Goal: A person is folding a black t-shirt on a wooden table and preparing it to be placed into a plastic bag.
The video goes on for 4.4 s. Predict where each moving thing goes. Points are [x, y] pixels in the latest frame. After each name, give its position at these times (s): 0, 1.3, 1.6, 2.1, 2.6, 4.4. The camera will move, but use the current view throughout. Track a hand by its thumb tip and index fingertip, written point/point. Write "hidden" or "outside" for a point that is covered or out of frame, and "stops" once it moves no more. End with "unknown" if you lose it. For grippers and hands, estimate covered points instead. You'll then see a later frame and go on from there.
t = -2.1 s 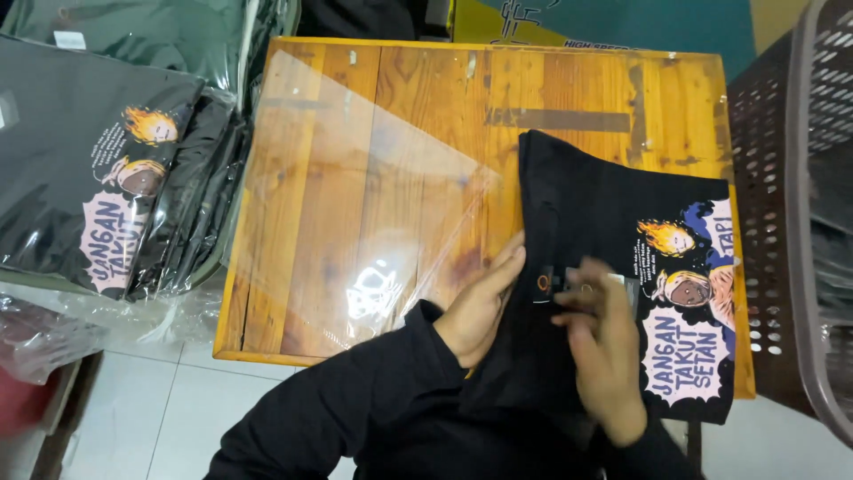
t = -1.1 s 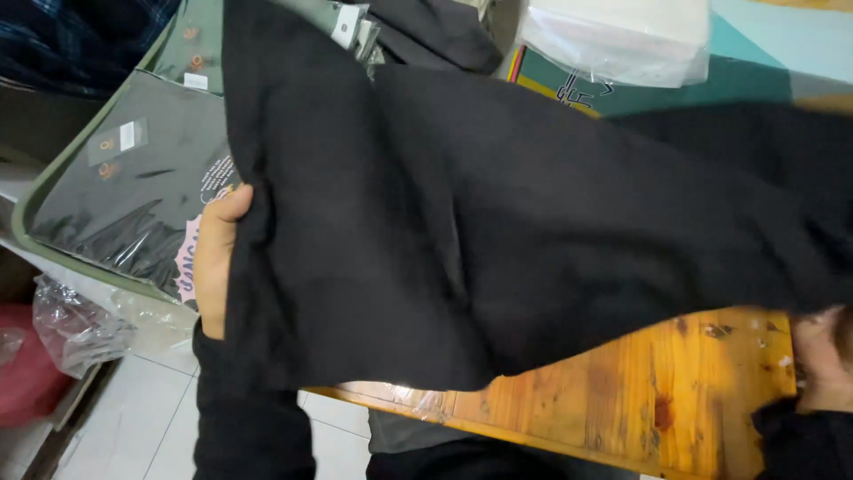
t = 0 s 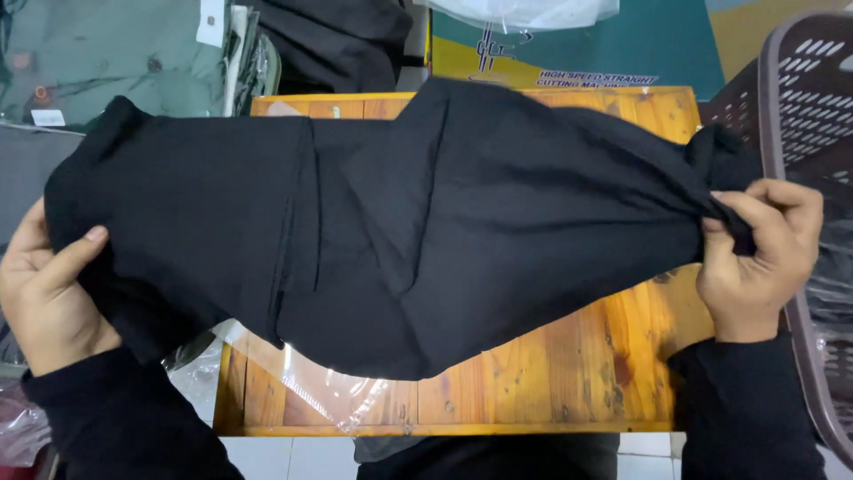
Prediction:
black t-shirt: [407, 227] [409, 244] [417, 249] [414, 239] [467, 282] [394, 205]
black hang tag with orange lettering: hidden [687, 279] [681, 271] [723, 276] [723, 276] hidden
left hand: [110, 233]/[75, 192] [483, 348]/[490, 308] [437, 223]/[399, 182] [499, 311]/[521, 279] [402, 325]/[367, 271] outside
right hand: [709, 209]/[711, 193] [662, 309]/[710, 249] [695, 297]/[696, 239] [635, 289]/[672, 202] outside [618, 135]/[617, 125]

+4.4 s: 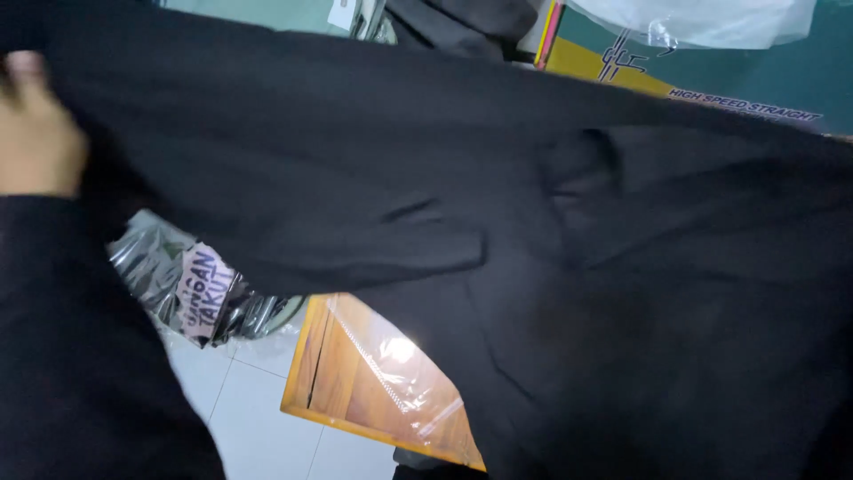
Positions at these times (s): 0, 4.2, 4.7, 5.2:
black t-shirt: [493, 220] [487, 215] [493, 232] [528, 239]
left hand: [48, 50]/[12, 27] [104, 194]/[99, 188] [161, 216]/[157, 207] unknown

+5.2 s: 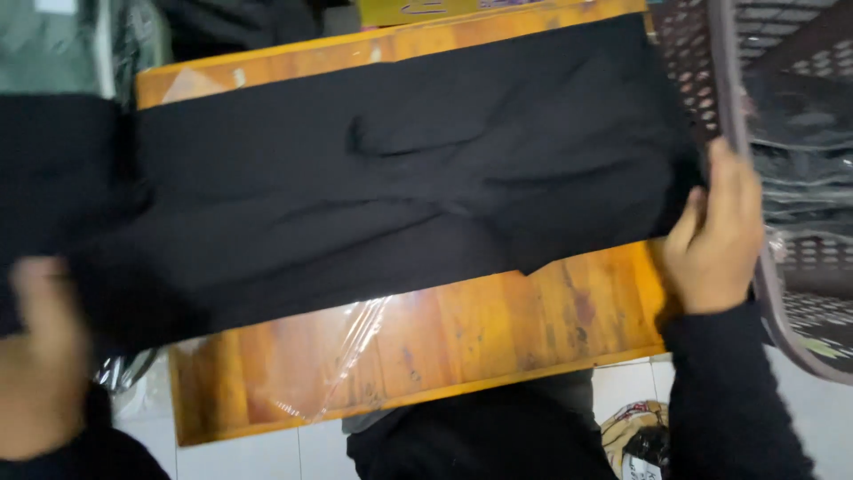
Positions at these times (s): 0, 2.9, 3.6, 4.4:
black t-shirt: [360, 193] [325, 183] [312, 199] [314, 195]
right hand: [699, 194]/[713, 149] [592, 214]/[614, 155] [527, 124]/[512, 122] [539, 205]/[536, 187]

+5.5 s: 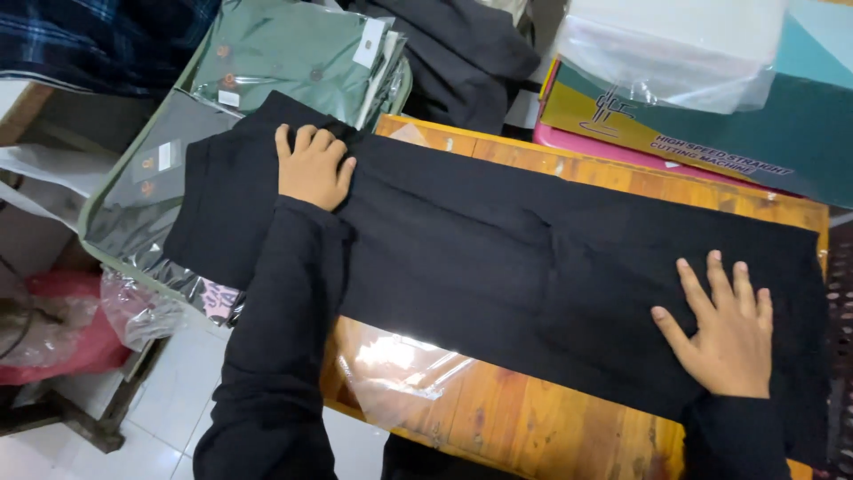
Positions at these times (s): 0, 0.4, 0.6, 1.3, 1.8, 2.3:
black t-shirt: [486, 267] [483, 259] [483, 256] [472, 254] [474, 262] [484, 259]
left hand: [356, 159]/[343, 155] [306, 121]/[291, 102] [310, 140]/[289, 121] [193, 259]/[221, 222] [434, 250]/[428, 234] [471, 278]/[472, 249]
right hand: [658, 311]/[682, 263] [657, 305]/[684, 257] [694, 282]/[707, 239] [729, 417]/[708, 386] [635, 288]/[646, 243] [711, 219]/[703, 211]

